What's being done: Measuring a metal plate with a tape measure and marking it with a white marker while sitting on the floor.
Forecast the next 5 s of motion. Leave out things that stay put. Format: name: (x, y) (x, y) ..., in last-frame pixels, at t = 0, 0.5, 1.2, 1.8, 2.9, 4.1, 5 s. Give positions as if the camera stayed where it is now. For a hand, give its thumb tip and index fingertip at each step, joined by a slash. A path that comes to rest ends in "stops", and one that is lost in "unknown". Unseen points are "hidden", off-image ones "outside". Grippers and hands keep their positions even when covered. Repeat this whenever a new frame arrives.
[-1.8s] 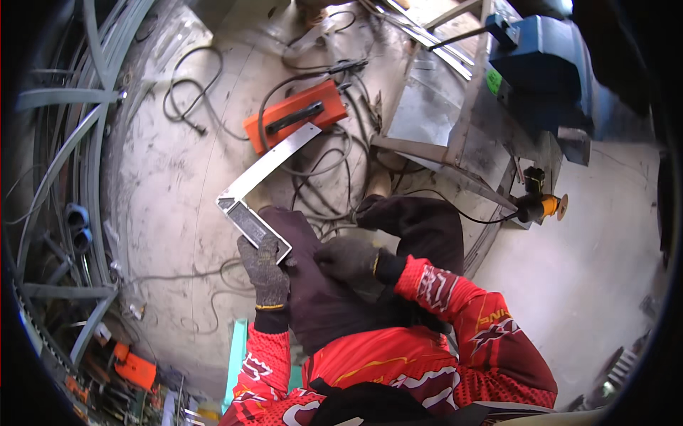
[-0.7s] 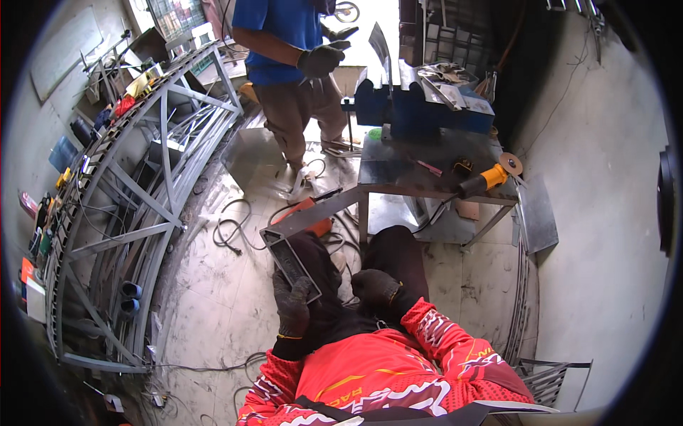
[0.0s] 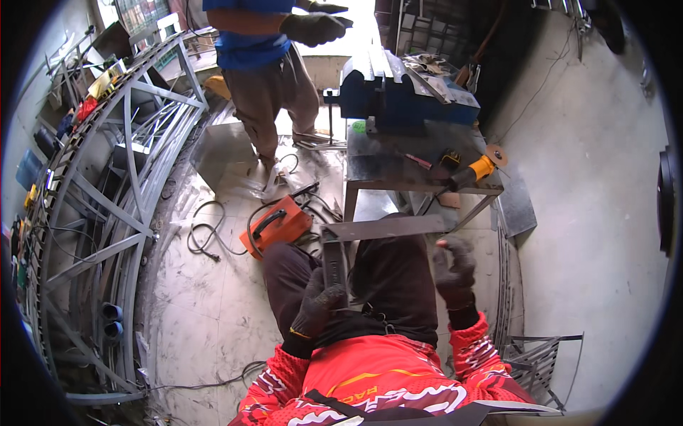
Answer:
metal try square: (357, 230) (394, 285) (371, 292) (371, 292) (371, 292) (371, 292) (402, 280)
left hand: (337, 288)/(336, 274) (390, 314)/(390, 299) (278, 259)/(272, 254) (282, 264)/(276, 259) (282, 263)/(275, 259) (282, 262)/(276, 258) (382, 286)/(381, 286)
right hand: (433, 254)/(437, 246) (384, 244)/(385, 230) (334, 262)/(331, 255) (332, 260)/(332, 255) (334, 260)/(332, 255) (334, 259)/(333, 254) (388, 193)/(396, 179)

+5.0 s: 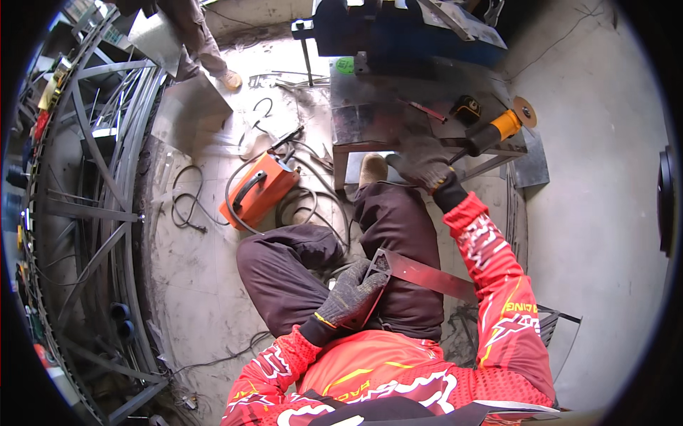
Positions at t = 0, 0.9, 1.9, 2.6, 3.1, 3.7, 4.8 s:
metal try square: (406, 269) (392, 266) (401, 268) (392, 266) (386, 264) (391, 250) (385, 242)
small square metal plate: (355, 120) (351, 113) (370, 134) (403, 195) (396, 207) (399, 225) (399, 243)
left hand: (383, 276)/(381, 274) (383, 276)/(380, 276) (381, 277)/(379, 272) (371, 273)/(371, 268) (357, 270)/(359, 263) (362, 248)/(364, 246) (368, 243)/(366, 227)
right hand: (388, 154)/(397, 134) (341, 137)/(368, 89) (392, 129)/(378, 111) (423, 183)/(409, 166) (424, 205)/(405, 165) (425, 222)/(423, 205) (429, 255)/(427, 225)

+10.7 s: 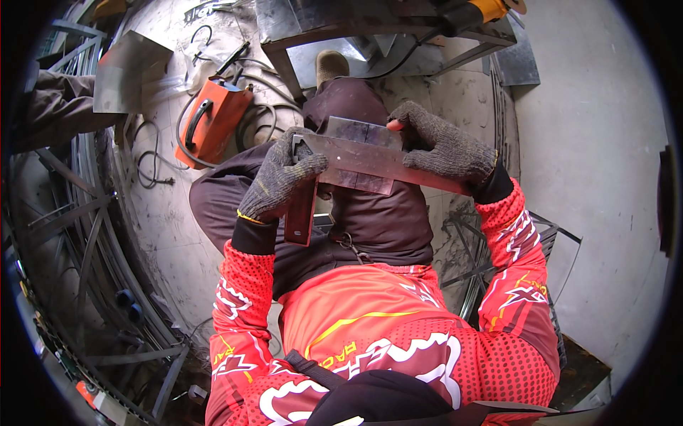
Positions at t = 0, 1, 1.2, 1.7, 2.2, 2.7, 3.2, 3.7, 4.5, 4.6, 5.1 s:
red-barreled white marker: hidden hidden hidden outside (374, 15) (365, 54) (353, 107) (336, 135) (377, 139) (389, 141) (417, 149)
right hand: (411, 158)/(394, 128) (411, 159)/(395, 129) (412, 159)/(394, 128) (409, 40)/(404, 19) outside outside (393, 104)/(375, 91) (368, 136)/(359, 126) (401, 139)/(394, 133) (414, 140)/(405, 136) (439, 147)/(423, 145)

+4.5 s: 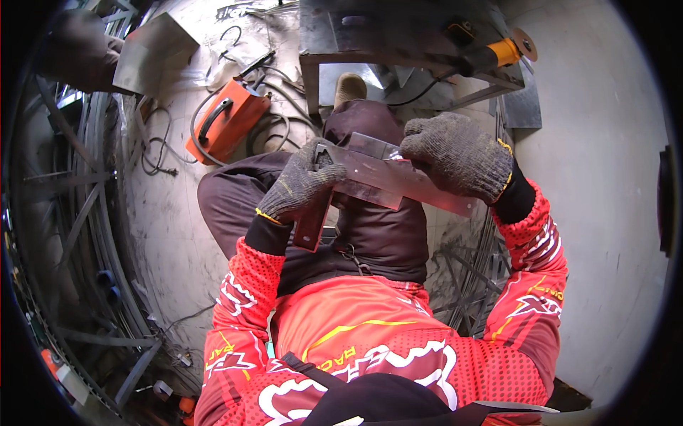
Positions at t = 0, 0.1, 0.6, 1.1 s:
red-barreled white marker: (398, 158) (408, 161) (430, 171) (441, 140)
right hand: (416, 162)/(409, 156) (427, 165)/(419, 160) (448, 173)/(434, 170) (438, 156)/(427, 128)

